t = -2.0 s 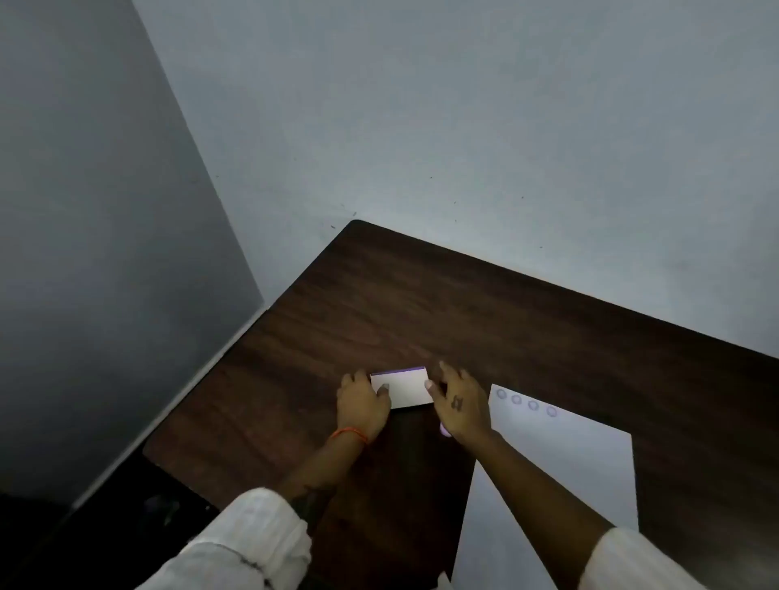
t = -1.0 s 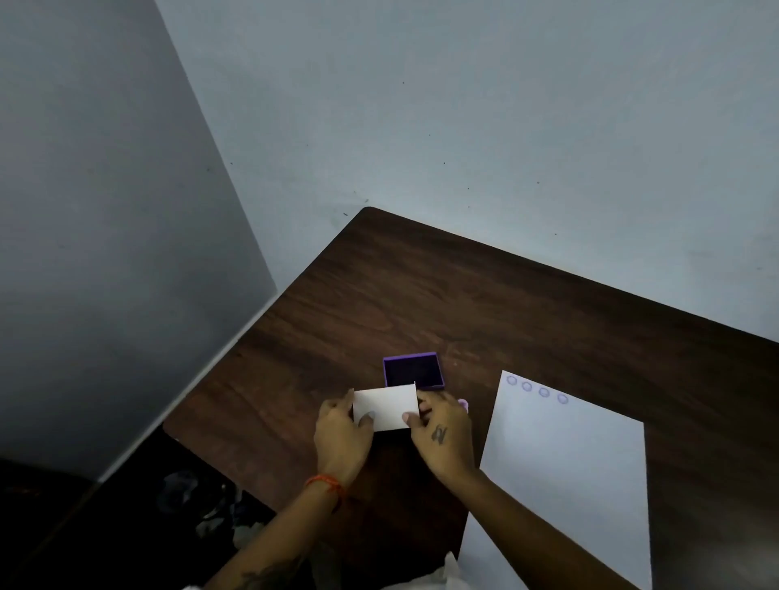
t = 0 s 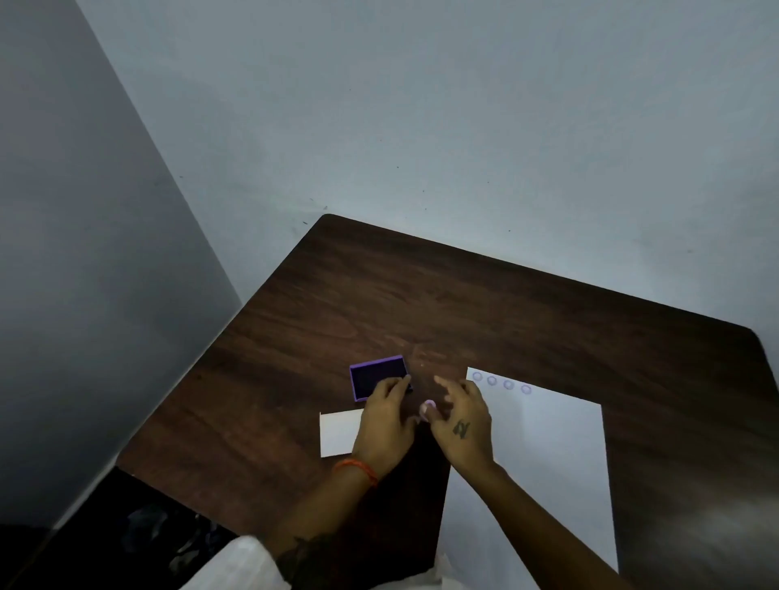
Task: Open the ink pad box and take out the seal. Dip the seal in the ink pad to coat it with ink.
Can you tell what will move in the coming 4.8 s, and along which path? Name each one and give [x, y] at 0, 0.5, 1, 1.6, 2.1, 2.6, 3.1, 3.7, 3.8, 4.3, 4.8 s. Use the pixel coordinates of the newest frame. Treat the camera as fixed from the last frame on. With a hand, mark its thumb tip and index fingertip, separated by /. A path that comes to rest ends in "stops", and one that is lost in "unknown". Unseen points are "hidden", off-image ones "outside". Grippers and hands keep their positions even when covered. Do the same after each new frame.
small pink round seal stamp: [428, 409] [434, 397] [440, 399] [442, 400] [453, 389] [466, 379] [436, 370] [368, 378] [366, 377] [365, 376] [358, 369]
small pink round seal cap: [426, 415] [428, 409] [430, 403] [430, 401] [427, 398] [432, 423] stops
left hand: [414, 414]/[408, 371] [427, 402]/[429, 397] [436, 412]/[434, 395] [435, 411]/[431, 392] [431, 408]/[429, 388] [437, 420]/[439, 416] [371, 386]/[354, 348] [368, 394]/[351, 355] stops
right hand: [423, 397]/[438, 374] [425, 394]/[426, 398] [439, 397]/[438, 393] [438, 394]/[437, 388] [454, 394]/[445, 384] [467, 394]/[467, 384] [441, 380]/[432, 366] [377, 385]/[367, 375] [377, 380]/[366, 371] [377, 381]/[371, 382] [371, 375]/[365, 373]

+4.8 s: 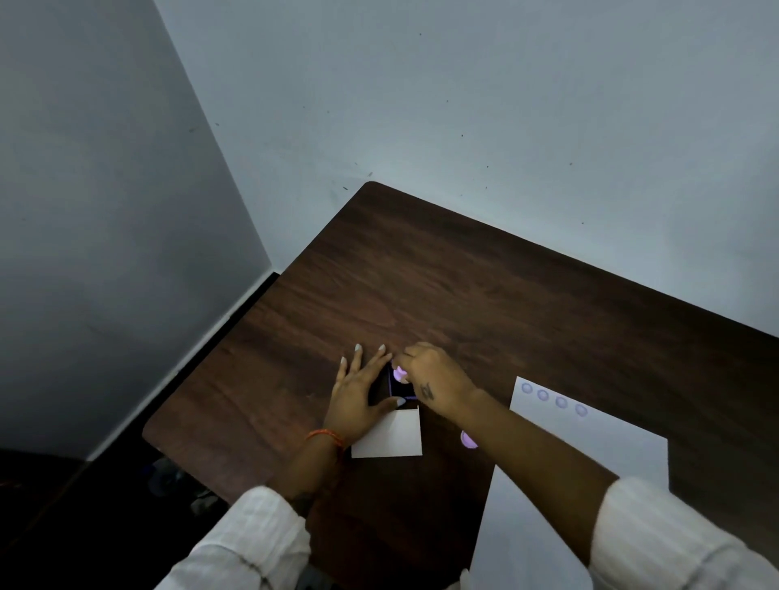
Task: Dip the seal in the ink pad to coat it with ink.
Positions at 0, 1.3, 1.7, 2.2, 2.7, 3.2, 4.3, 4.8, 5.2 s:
small pink round seal stamp: [402, 373] [417, 380] [415, 386] [421, 369] [415, 372] [429, 383] [432, 369] [437, 383] [436, 383]
right hand: [410, 375]/[404, 370] [419, 379]/[415, 371] [416, 384]/[408, 372] [425, 367]/[420, 366] [418, 380]/[414, 359] [431, 388]/[424, 376] [436, 370]/[433, 364] [438, 391]/[432, 380] [437, 384]/[430, 376]

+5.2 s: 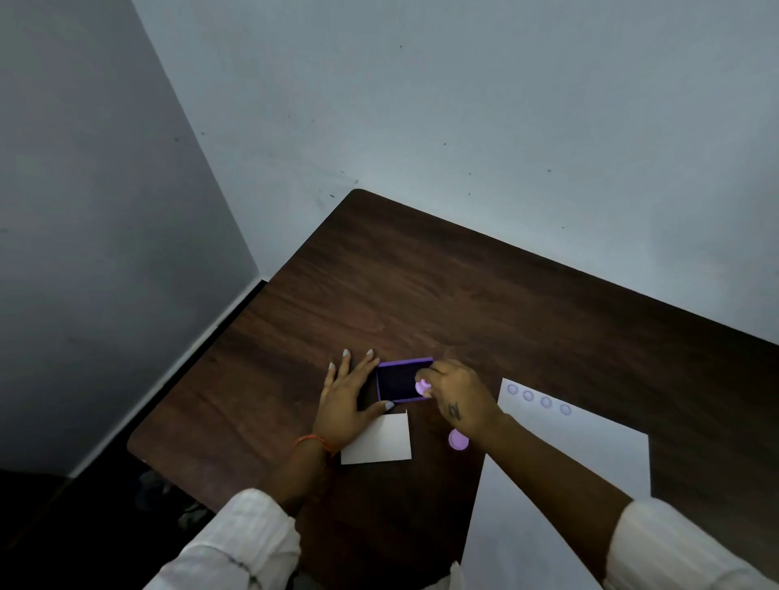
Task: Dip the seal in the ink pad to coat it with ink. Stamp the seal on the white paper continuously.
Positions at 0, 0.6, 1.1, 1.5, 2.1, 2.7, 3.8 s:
small pink round seal stamp: [424, 387] [421, 373] [420, 372] [455, 364] [580, 412] [628, 423] [586, 412]
left hand: [394, 399]/[377, 351] [392, 400]/[378, 352] [394, 400]/[378, 352] [390, 401]/[378, 349] [459, 407]/[448, 354] [519, 434]/[512, 368] [529, 444]/[510, 368]
right hand: [425, 388]/[418, 380] [422, 367]/[420, 366] [421, 373]/[416, 364] [451, 370]/[449, 358] [580, 420]/[566, 408] [622, 419]/[623, 419] [582, 408]/[589, 405]

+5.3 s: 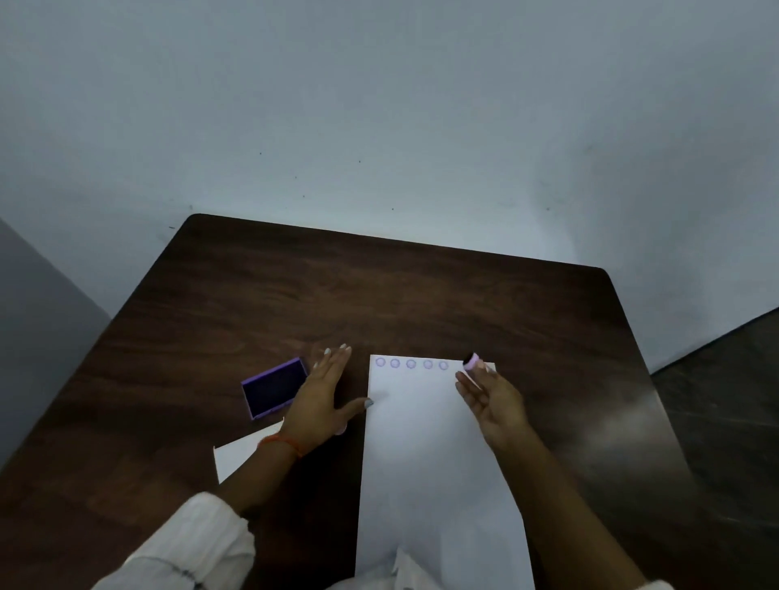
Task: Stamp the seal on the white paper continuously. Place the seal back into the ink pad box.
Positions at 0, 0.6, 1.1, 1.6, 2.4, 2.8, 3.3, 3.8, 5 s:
small pink round seal stamp: [475, 364] [446, 414] [421, 414] [349, 425] [345, 422] [344, 423] [347, 419] [345, 418] hidden
left hand: [370, 397]/[350, 342] [339, 435]/[328, 396] [342, 431]/[337, 413] [337, 434]/[339, 415] [338, 430]/[340, 415] [341, 429]/[340, 413] [339, 429]/[337, 410] [341, 428]/[338, 410] [265, 422]/[246, 390]
right hand: [470, 366]/[465, 365] [448, 417]/[436, 414] [420, 416]/[414, 410] [343, 417]/[345, 409] [336, 418]/[341, 417] [344, 409]/[348, 413] [342, 416]/[345, 402] [342, 413]/[346, 408] [265, 403]/[291, 370]

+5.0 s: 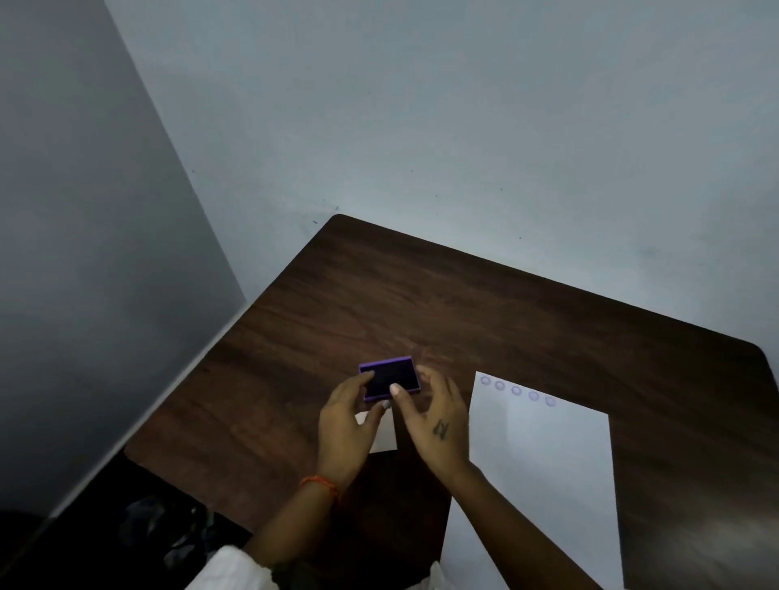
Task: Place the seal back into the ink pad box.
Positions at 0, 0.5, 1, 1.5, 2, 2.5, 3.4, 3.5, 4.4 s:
white rectangular ink pad lid: [375, 432] [360, 434] [374, 388] [389, 375] stops
left hand: [384, 403]/[373, 370] [353, 433]/[328, 410] [364, 390]/[340, 367] [378, 390]/[358, 369] [375, 389]/[357, 367] [370, 385]/[357, 365] stops
right hand: [392, 385]/[415, 363] [372, 434]/[391, 397] [391, 394]/[410, 362] [398, 381]/[418, 353] [402, 383]/[419, 357] [406, 382]/[418, 359] [413, 376]/[417, 368] stops

